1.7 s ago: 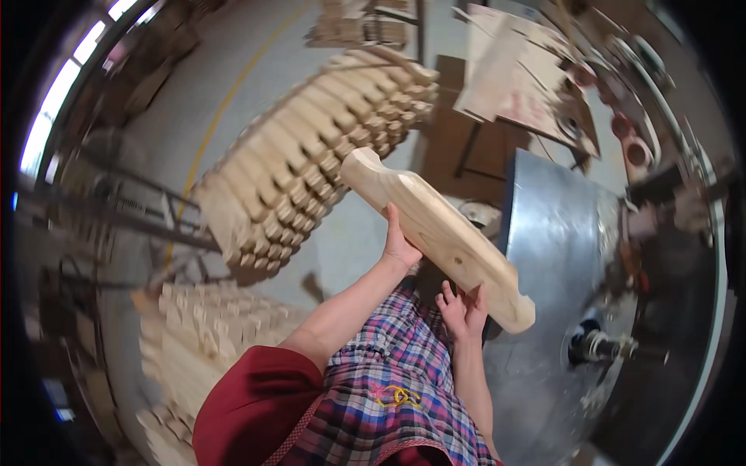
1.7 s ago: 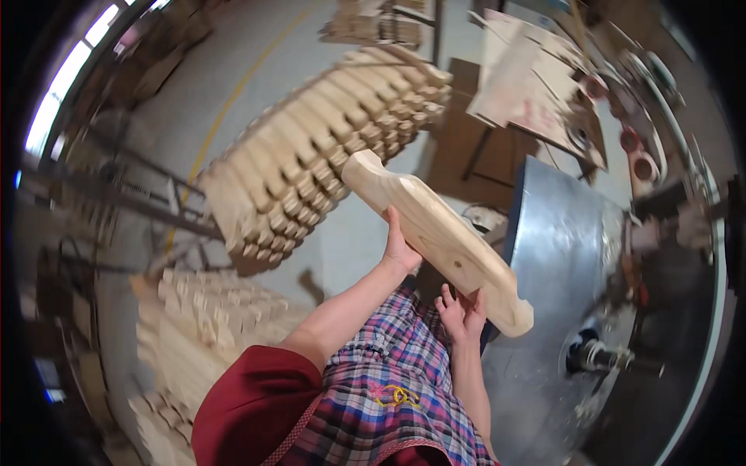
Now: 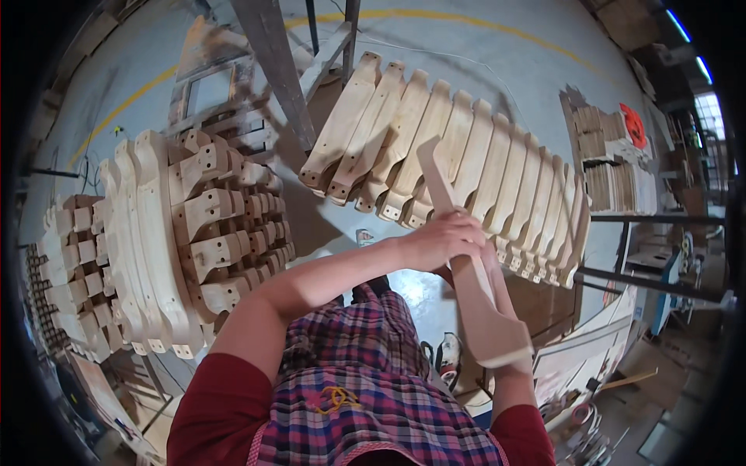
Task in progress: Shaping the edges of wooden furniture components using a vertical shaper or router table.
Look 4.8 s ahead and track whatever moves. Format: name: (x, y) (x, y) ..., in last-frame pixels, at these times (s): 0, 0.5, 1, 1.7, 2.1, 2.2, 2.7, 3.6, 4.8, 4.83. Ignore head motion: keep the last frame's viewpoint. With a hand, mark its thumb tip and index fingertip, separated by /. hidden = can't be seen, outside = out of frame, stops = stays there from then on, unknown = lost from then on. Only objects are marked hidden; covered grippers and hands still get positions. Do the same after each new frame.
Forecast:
shaped light wooden plank: (464, 259) (408, 135) (395, 138) (394, 139) (388, 144) (388, 144) (388, 144) hidden hidden hidden
shaped light wooden plank: (157, 239) (157, 239) (157, 239) (157, 239) (157, 239) (157, 239) (157, 239) (207, 335) outside outside
left hand: (455, 251)/(471, 249) (387, 211)/(371, 214) (366, 207)/(347, 215) (365, 208)/(355, 211) (365, 244)/(356, 245) (356, 270)/(348, 269) (226, 350)/(221, 346) (249, 435)/(250, 419) outside outside
right hand: (472, 247)/(453, 246) (415, 148)/(417, 142) (401, 150)/(406, 150) (401, 157)/(409, 159) (409, 155)/(422, 150) (407, 168)/(419, 159) (243, 276)/(226, 259) (210, 312)/(189, 313) (293, 461)/outside (291, 460)/outside

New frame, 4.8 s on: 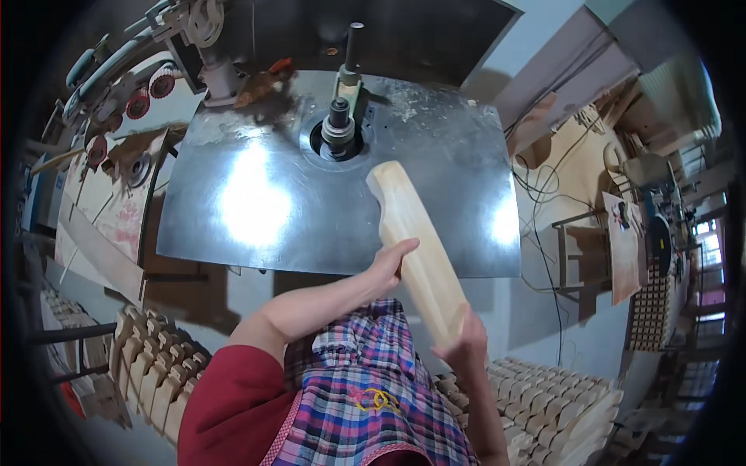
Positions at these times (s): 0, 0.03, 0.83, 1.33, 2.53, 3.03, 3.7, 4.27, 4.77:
shaped light wooden plank: (420, 250) (421, 246) (430, 176) (427, 182) (429, 148) (412, 146) (323, 198) (264, 193) (243, 186)
left hand: (414, 246)/(415, 250) (414, 236)/(416, 241) (408, 158)/(405, 166) (408, 171)/(400, 178) (421, 156)/(425, 168) (396, 157)/(402, 167) (271, 217)/(277, 222) (213, 218)/(221, 219) (193, 218)/(205, 221)
right hand: (438, 339)/(461, 306) (441, 334)/(463, 301) (468, 234)/(466, 197) (477, 236)/(470, 202) (487, 158)/(464, 139) (467, 153)/(443, 139) (357, 219)/(358, 237) (296, 184)/(291, 201) (267, 174)/(265, 190)

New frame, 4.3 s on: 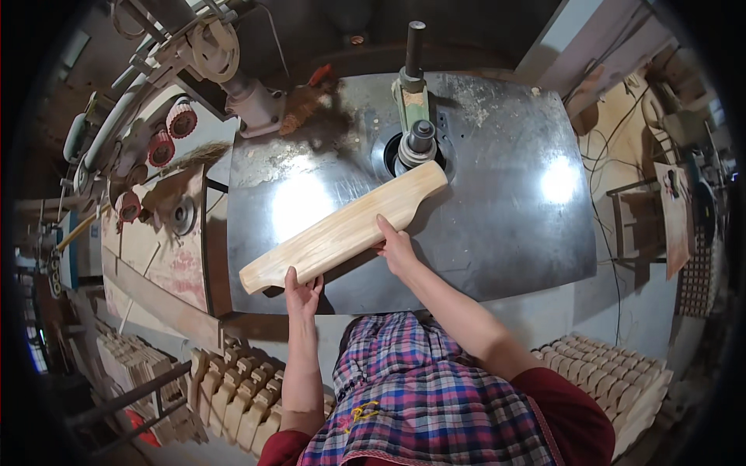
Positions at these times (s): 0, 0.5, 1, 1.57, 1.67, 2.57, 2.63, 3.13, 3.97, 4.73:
shaped light wooden plank: (344, 231) (317, 227) (319, 218) (319, 240) (319, 243) (493, 221) (497, 214) (481, 194) (405, 226) (340, 229)
left hand: (292, 269)/(299, 263) (268, 272)/(280, 268) (280, 271)/(291, 266) (326, 315)/(340, 316) (344, 331)/(355, 335) (490, 223)/(491, 220) (493, 217)/(493, 214) (477, 198)/(477, 198) (341, 253)/(351, 246) (285, 266)/(295, 262)
right hand: (381, 219)/(375, 234) (346, 214)/(344, 228) (338, 207)/(338, 216) (324, 249)/(323, 245) (324, 243)/(323, 243) (545, 244)/(533, 203) (550, 246)/(544, 205) (538, 234)/(535, 194) (451, 236)/(454, 247) (379, 211)/(373, 226)

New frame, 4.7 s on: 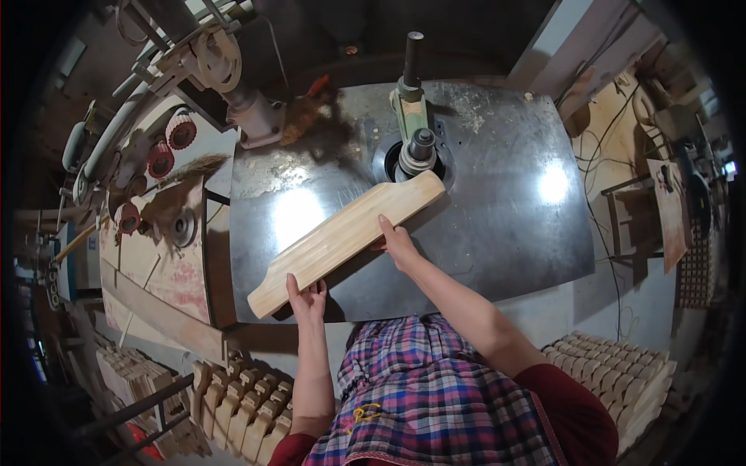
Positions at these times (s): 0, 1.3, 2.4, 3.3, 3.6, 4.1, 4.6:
shaped light wooden plank: (344, 238) (308, 264) outside outside outside outside outside
left hand: (290, 276)/(299, 272) (303, 278)/(308, 270) outside/(350, 464) outside outside (422, 433)/(426, 436) (417, 434)/(421, 435)
right hand: (382, 219)/(376, 234) (352, 222)/(349, 240) outside outside outside outside outside

